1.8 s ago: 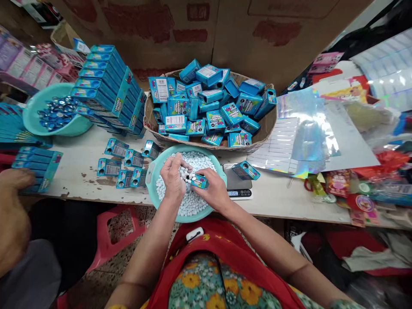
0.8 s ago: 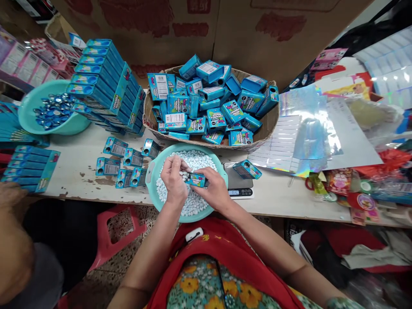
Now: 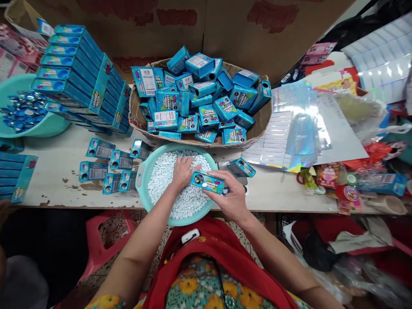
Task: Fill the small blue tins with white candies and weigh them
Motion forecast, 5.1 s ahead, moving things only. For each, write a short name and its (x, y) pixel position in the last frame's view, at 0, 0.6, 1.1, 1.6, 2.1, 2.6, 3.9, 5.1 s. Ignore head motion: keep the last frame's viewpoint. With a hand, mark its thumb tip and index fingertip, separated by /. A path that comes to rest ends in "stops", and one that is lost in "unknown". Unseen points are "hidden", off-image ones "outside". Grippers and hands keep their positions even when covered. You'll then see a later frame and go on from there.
small blue tin: (208, 183) (196, 184) (190, 182) (189, 180) (186, 181) (187, 181) (252, 212) (237, 174)
left hand: (197, 167)/(195, 163) (174, 165)/(174, 171) (164, 159)/(168, 165) (161, 158)/(163, 160) (161, 158)/(167, 166) (167, 158)/(171, 166) (188, 180)/(187, 180) unknown
right hand: (204, 189)/(208, 175) (193, 191)/(194, 180) (186, 189)/(187, 178) (183, 186)/(184, 175) (183, 187)/(183, 177) (187, 186)/(186, 176) (260, 222)/(258, 207) (263, 185)/(265, 178)

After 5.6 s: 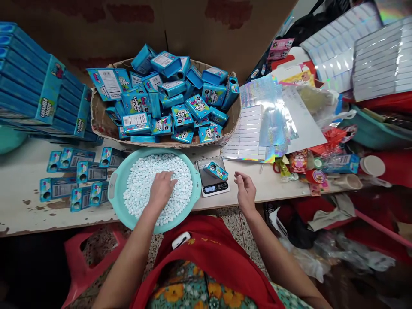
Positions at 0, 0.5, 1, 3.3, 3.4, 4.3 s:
small blue tin: (215, 172) (222, 171) (187, 183) (38, 212) (35, 209) (35, 209)
small blue tin: (213, 94) (213, 94) (213, 94) (210, 117) (215, 131) (169, 191)
left hand: (174, 179)/(174, 174) (160, 179)/(160, 178) (169, 187)/(175, 185) (44, 217)/(27, 220) (51, 215)/(37, 214) (134, 178)/(138, 180)
right hand: (239, 178)/(237, 174) (219, 175)/(223, 165) (185, 192)/(184, 179) (195, 120)/(200, 111) (202, 138)/(203, 131) (168, 198)/(167, 187)

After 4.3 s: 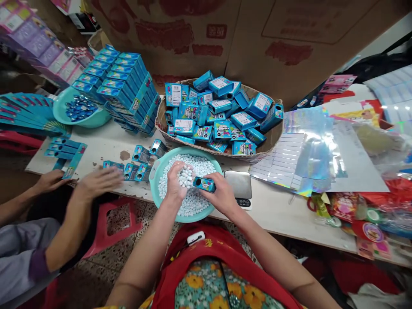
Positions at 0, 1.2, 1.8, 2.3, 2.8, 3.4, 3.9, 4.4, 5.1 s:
small blue tin: (204, 184) (195, 181) (197, 182) (210, 179) (193, 183) (195, 175) (192, 180) (196, 181) (248, 179)
left hand: (183, 164)/(183, 167) (180, 159)/(182, 163) (175, 154)/(181, 158) (197, 170)/(193, 172) (172, 158)/(177, 165) (177, 152)/(179, 158) (173, 152)/(177, 159) (179, 155)/(183, 163) (205, 141)/(205, 135)
right hand: (201, 189)/(202, 180) (189, 186)/(192, 177) (192, 186)/(195, 176) (205, 183)/(209, 174) (188, 188)/(191, 177) (189, 180)/(191, 171) (187, 182)/(189, 172) (191, 183)/(193, 175) (245, 180)/(251, 175)

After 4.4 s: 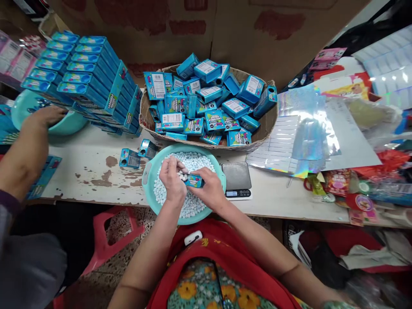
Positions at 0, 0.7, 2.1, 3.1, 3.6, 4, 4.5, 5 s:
small blue tin: (194, 181) (245, 171) stops
small blue tin: (214, 120) (214, 120) (208, 192) (195, 180) (197, 177) (195, 179) (192, 177) (209, 178)
left hand: (171, 156)/(177, 164) (199, 136)/(198, 128) (193, 165)/(190, 170) (172, 151)/(174, 160) (167, 153)/(175, 162) (171, 152)/(180, 159) (164, 151)/(176, 156) (199, 167)/(196, 166)
right hand: (189, 185)/(190, 175) (246, 171)/(251, 165) (209, 202)/(212, 189) (189, 185)/(191, 173) (188, 185)/(190, 173) (188, 182)/(191, 172) (189, 182)/(190, 171) (206, 182)/(209, 171)

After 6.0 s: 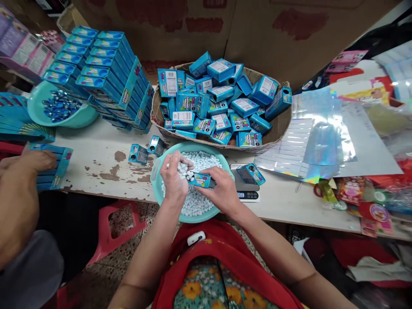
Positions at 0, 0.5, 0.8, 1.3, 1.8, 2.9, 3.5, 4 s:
small blue tin: (251, 174) (251, 174) (251, 174) (251, 174) (251, 174) (251, 174) (258, 173) (261, 172)
small blue tin: (200, 180) (202, 178) (200, 177) (223, 186) (305, 199) (311, 197) (315, 201) (312, 198)
left hand: (179, 152)/(181, 162) (182, 147)/(184, 156) (184, 150)/(184, 157) (176, 152)/(179, 163) (269, 142)/(261, 156) (217, 171)/(213, 171) (269, 175)/(263, 171) (214, 168)/(211, 167)
right hand: (196, 185)/(200, 173) (196, 182)/(199, 172) (195, 181)/(198, 170) (221, 195)/(225, 181) (302, 201)/(310, 196) (311, 200)/(318, 194) (314, 204)/(319, 198) (313, 201)/(318, 196)

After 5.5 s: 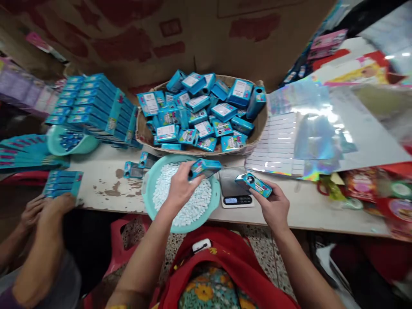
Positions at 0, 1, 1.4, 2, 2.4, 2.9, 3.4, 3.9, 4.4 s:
small blue tin: (205, 167) (110, 177) stops
small blue tin: (255, 184) (232, 177) (230, 177) (184, 187) (184, 185) (237, 176) (233, 180) stops
small blue tin: (188, 136) (188, 136) (188, 136) (188, 136) (188, 136) (187, 137) (201, 165) (193, 214) (201, 194)
left hand: (199, 177)/(194, 165) (195, 183)/(192, 179) (164, 172)/(168, 177) (155, 163)/(163, 172) (149, 160)/(161, 168) (191, 146)/(186, 136) (195, 165)/(195, 152) (180, 177)/(175, 176) (168, 178)/(169, 181)
right hand: (250, 190)/(258, 182) (250, 185)/(255, 177) (223, 184)/(231, 174) (180, 193)/(182, 183) (182, 193)/(185, 182) (235, 181)/(241, 174) (214, 186)/(231, 152) (188, 225)/(194, 215) (190, 207)/(195, 195)

